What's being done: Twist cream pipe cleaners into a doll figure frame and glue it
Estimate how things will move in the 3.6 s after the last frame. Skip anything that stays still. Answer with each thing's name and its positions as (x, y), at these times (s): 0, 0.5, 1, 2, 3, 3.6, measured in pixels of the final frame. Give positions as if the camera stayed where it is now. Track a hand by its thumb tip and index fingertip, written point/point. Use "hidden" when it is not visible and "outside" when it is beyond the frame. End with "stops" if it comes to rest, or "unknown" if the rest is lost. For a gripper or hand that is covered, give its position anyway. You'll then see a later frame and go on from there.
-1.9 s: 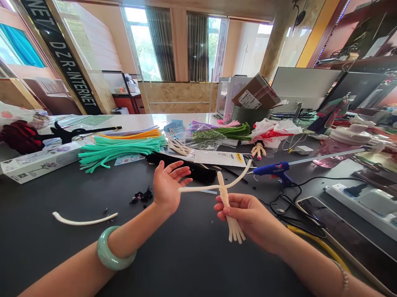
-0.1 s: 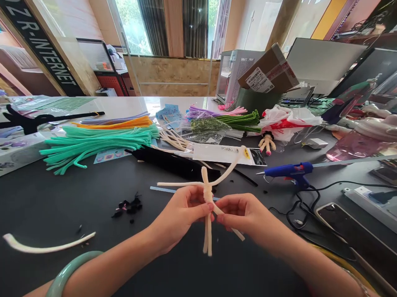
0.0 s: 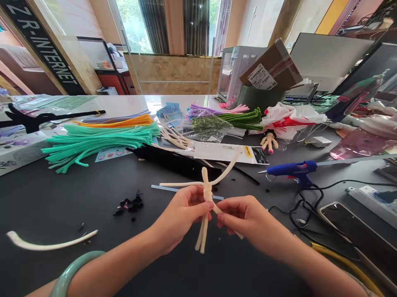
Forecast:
cream pipe cleaner doll frame: (208, 195) (208, 194) (204, 192) (222, 215) (206, 201) (201, 205)
left hand: (218, 204)/(213, 201) (215, 203)/(211, 203) (212, 200)/(206, 197) (232, 227)/(218, 226) (207, 214)/(204, 207) (207, 234)/(206, 217)
right hand: (215, 218)/(210, 226) (215, 217)/(220, 240) (212, 225)/(213, 238) (215, 211)/(218, 210) (192, 179)/(211, 188) (162, 140)/(167, 137)

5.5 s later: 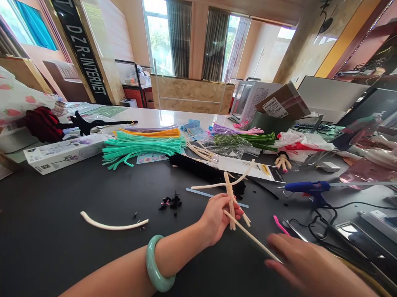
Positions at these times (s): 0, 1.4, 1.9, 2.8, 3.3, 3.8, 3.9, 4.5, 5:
cream pipe cleaner doll frame: (230, 192) (238, 194) (253, 205) (257, 202) (260, 205) (259, 201) (260, 201) (247, 196) (247, 196)
single cream pipe cleaner: (253, 238) (258, 208) hidden hidden hidden hidden hidden hidden hidden
left hand: (233, 201)/(234, 200) (250, 203)/(248, 208) (265, 210)/(255, 216) (267, 211)/(257, 220) (265, 214)/(255, 220) (266, 210)/(255, 218) (266, 210)/(255, 218) (251, 207)/(248, 207) (250, 207)/(246, 208)
right hand: (267, 252)/(264, 249) (262, 203)/(265, 212) (253, 212)/(248, 209) (251, 206)/(250, 213) (257, 196)/(259, 215) (253, 205)/(252, 213) (255, 204)/(255, 214) (253, 203)/(252, 215) (257, 205)/(261, 216)

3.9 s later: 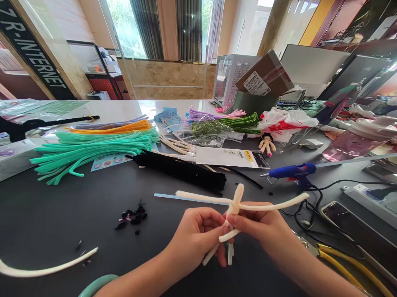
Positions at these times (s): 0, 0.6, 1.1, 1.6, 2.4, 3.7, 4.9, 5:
cream pipe cleaner doll frame: (233, 210) (220, 202) (220, 202) (216, 205) (216, 203) (223, 203) (225, 206) (225, 207)
single cream pipe cleaner: hidden hidden hidden (320, 261) (308, 245) (312, 246) (295, 235) (295, 236)
left hand: (240, 226)/(229, 233) (225, 217)/(221, 218) (223, 218)/(219, 219) (228, 220)/(219, 222) (229, 215)/(218, 220) (238, 224)/(227, 221) (229, 218)/(224, 226) (229, 219)/(226, 229)
right hand: (225, 219)/(227, 229) (228, 211)/(228, 224) (232, 214)/(238, 226) (233, 214)/(240, 229) (232, 225)/(234, 237) (232, 217)/(227, 229) (224, 222)/(224, 225) (225, 223)/(225, 226)

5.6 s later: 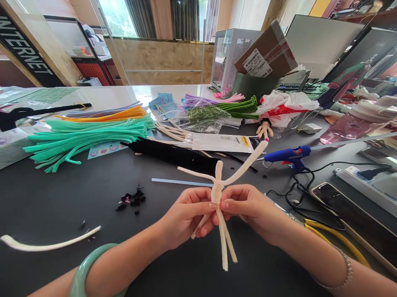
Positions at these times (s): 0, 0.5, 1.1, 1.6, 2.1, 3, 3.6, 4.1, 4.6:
single cream pipe cleaner: hidden hidden hidden hidden hidden hidden (232, 212) (233, 209) (288, 219)
left hand: (222, 205)/(221, 208) (220, 204)/(219, 209) (222, 207)/(217, 211) (221, 201)/(212, 203) (224, 201)/(212, 205) (223, 197)/(216, 204) (221, 194)/(217, 214) (221, 195)/(216, 213) (227, 203)/(220, 210)
right hand: (218, 205)/(221, 211) (218, 204)/(221, 212) (217, 205)/(221, 211) (217, 206)/(224, 207) (221, 201)/(221, 207) (219, 207)/(224, 210) (223, 214)/(224, 223) (229, 213)/(226, 219) (225, 208)/(229, 220)

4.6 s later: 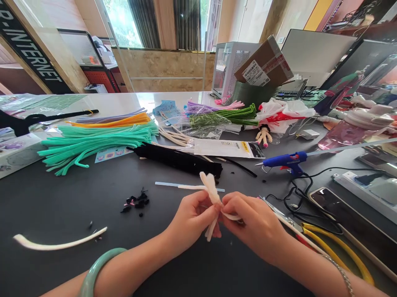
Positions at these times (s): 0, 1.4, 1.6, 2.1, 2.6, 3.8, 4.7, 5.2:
cream pipe cleaner doll frame: (213, 196) (211, 198) (214, 199) (219, 200) (234, 204) (230, 195) (226, 201) (233, 220)
single cream pipe cleaner: (282, 219) (299, 216) (300, 218) (300, 214) (300, 228) hidden hidden hidden
left hand: (227, 204)/(220, 212) (227, 207)/(222, 213) (227, 208)/(217, 213) (224, 207)/(217, 207) (219, 212)/(230, 211) (217, 210)/(222, 212) (222, 210)/(212, 213) (226, 229)/(213, 225)
right hand: (225, 210)/(228, 221) (231, 211)/(225, 214) (231, 214)/(229, 220) (228, 207)/(228, 218) (230, 205)/(223, 208) (217, 212)/(222, 208) (215, 219)/(222, 219) (215, 226)/(223, 229)

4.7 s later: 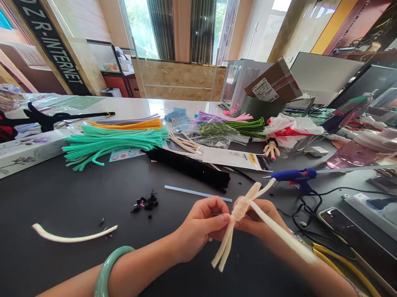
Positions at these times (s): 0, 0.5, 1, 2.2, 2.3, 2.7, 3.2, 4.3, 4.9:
cream pipe cleaner doll frame: (240, 210) (247, 229) (248, 241) (242, 213) (243, 212) (246, 224) (212, 179) (214, 183) (217, 189)
single cream pipe cleaner: hidden hidden hidden (254, 190) (253, 181) (246, 187) (241, 176) (248, 183) (253, 188)
left hand: (238, 217)/(225, 219) (241, 236)/(226, 232) (243, 244)/(228, 237) (223, 213)/(225, 219) (222, 213)/(226, 218) (222, 222)/(231, 225) (208, 190)/(209, 197) (218, 196)/(215, 207) (221, 202)/(221, 216)
right hand: (228, 227)/(235, 227) (228, 233)/(235, 237) (231, 230)/(233, 237) (256, 190)/(257, 183) (273, 185)/(271, 181) (276, 248)/(279, 257) (263, 215)/(268, 218) (281, 173)/(282, 171) (284, 173)/(283, 167)

